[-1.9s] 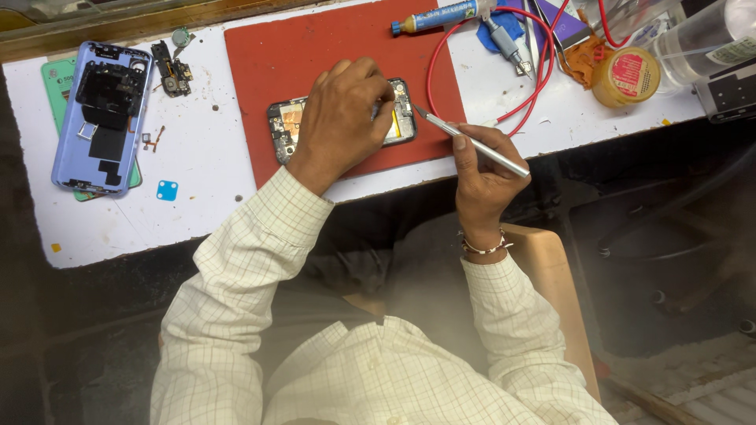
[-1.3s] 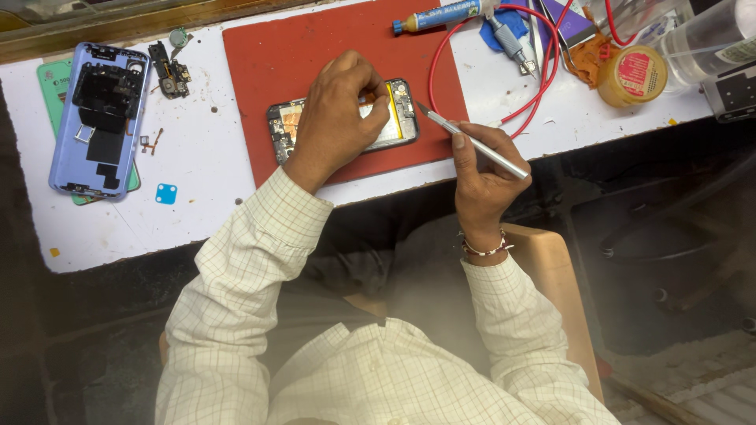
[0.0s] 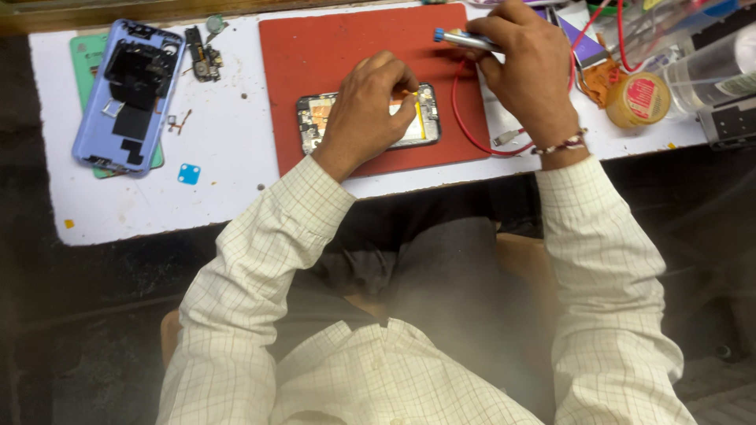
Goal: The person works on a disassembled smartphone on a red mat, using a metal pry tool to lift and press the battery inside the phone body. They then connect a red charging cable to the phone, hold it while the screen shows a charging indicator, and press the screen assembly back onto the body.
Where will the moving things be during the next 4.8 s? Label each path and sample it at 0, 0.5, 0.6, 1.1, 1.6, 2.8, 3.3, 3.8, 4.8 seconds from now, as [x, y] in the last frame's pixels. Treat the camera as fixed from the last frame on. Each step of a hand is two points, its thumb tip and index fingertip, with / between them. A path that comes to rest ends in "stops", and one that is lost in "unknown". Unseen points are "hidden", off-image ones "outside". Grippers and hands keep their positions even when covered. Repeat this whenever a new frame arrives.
disassembled smartphone body: [369, 120] [368, 121] [368, 119] [370, 119] [374, 119] [386, 119] [392, 117] [380, 118] [371, 117]
silver metal pry knife: [478, 42] [455, 36] [471, 44] [565, 203] [604, 173] [495, 78] stops
flux syringe with blue cap: [472, 39] [453, 30] [452, 23] stops
left hand: [413, 96]/[407, 95] [413, 94]/[407, 87] [412, 95]/[408, 86] [407, 90]/[410, 81] [410, 89]/[411, 80] [413, 91]/[414, 83] [416, 91]/[419, 81] [415, 100]/[415, 93] [420, 126]/[415, 75]
right hand: [471, 48]/[467, 25] [449, 35]/[439, 1] [464, 51]/[466, 21] [573, 187]/[530, 190] [600, 165]/[592, 158] unknown

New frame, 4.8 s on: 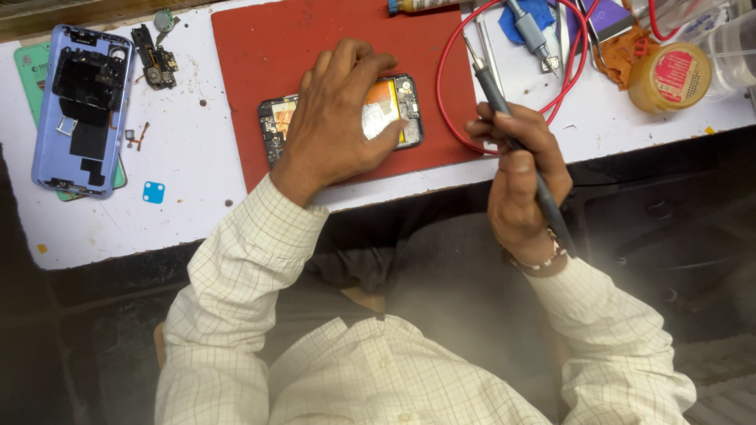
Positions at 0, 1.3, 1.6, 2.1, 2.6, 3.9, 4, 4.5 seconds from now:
disassembled smartphone body: [340, 122] [361, 100] [369, 98] [363, 95] stops
black soldering iron: [520, 144] [498, 85] [494, 86] [493, 81] [501, 77] [498, 81] stops
left hand: [397, 128]/[388, 68] [430, 124]/[414, 11] [412, 70]/[408, 38] [418, 68]/[411, 65] [417, 66]/[410, 64] stops
right hand: [520, 155]/[502, 117] [439, 82]/[474, 46] [436, 82]/[471, 49] [438, 84]/[473, 52] [441, 84]/[484, 47] [440, 83]/[479, 47] [441, 82]/[479, 47] [439, 85]/[477, 54]

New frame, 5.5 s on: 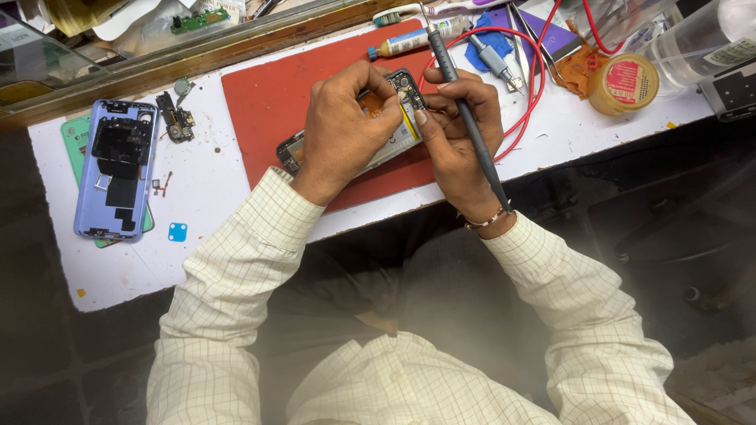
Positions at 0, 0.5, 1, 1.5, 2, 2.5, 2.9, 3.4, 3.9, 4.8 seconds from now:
left hand: [398, 97]/[388, 101] [396, 98]/[390, 100] [397, 96]/[391, 97] [401, 96]/[389, 71] [396, 93]/[387, 63] [397, 91]/[388, 66] [398, 93]/[387, 65] [395, 101]/[385, 95] stops

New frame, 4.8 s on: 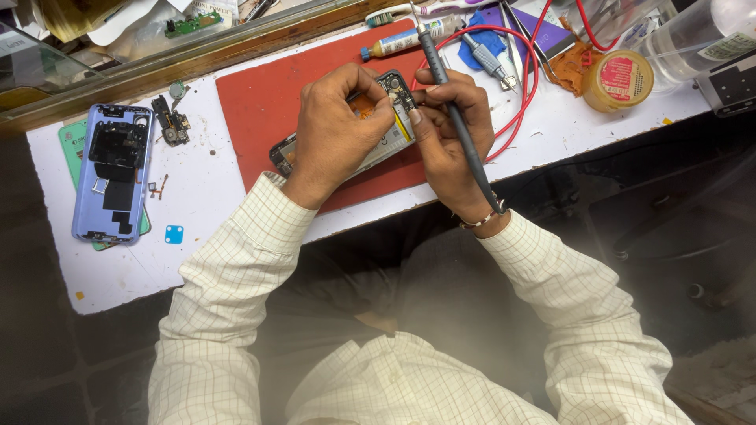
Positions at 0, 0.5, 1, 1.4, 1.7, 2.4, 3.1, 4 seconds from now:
black soldering iron: [454, 110] [489, 138] [467, 167] [462, 171] stops
right hand: [414, 112]/[433, 89] [482, 141]/[478, 104] [443, 153]/[452, 136] [439, 151]/[445, 136] stops

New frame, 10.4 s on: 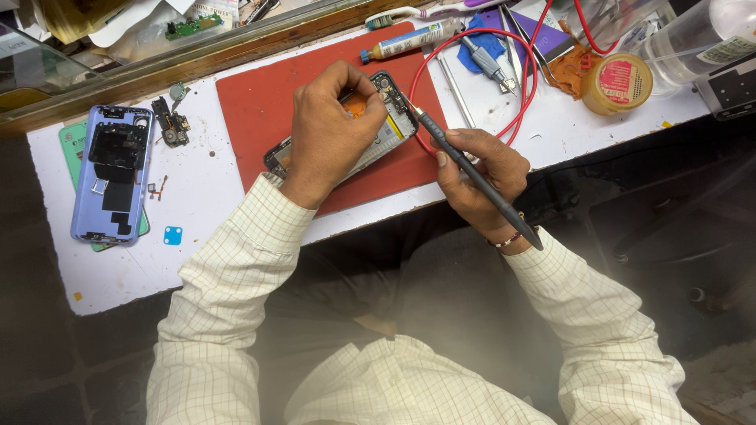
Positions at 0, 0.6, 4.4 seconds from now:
disassembled smartphone body: [341, 130] [341, 136] [352, 151]
left hand: [377, 95]/[370, 97] [351, 89]/[360, 79] [331, 213]/[306, 137]
right hand: [442, 151]/[452, 131] [453, 147]/[464, 129] outside

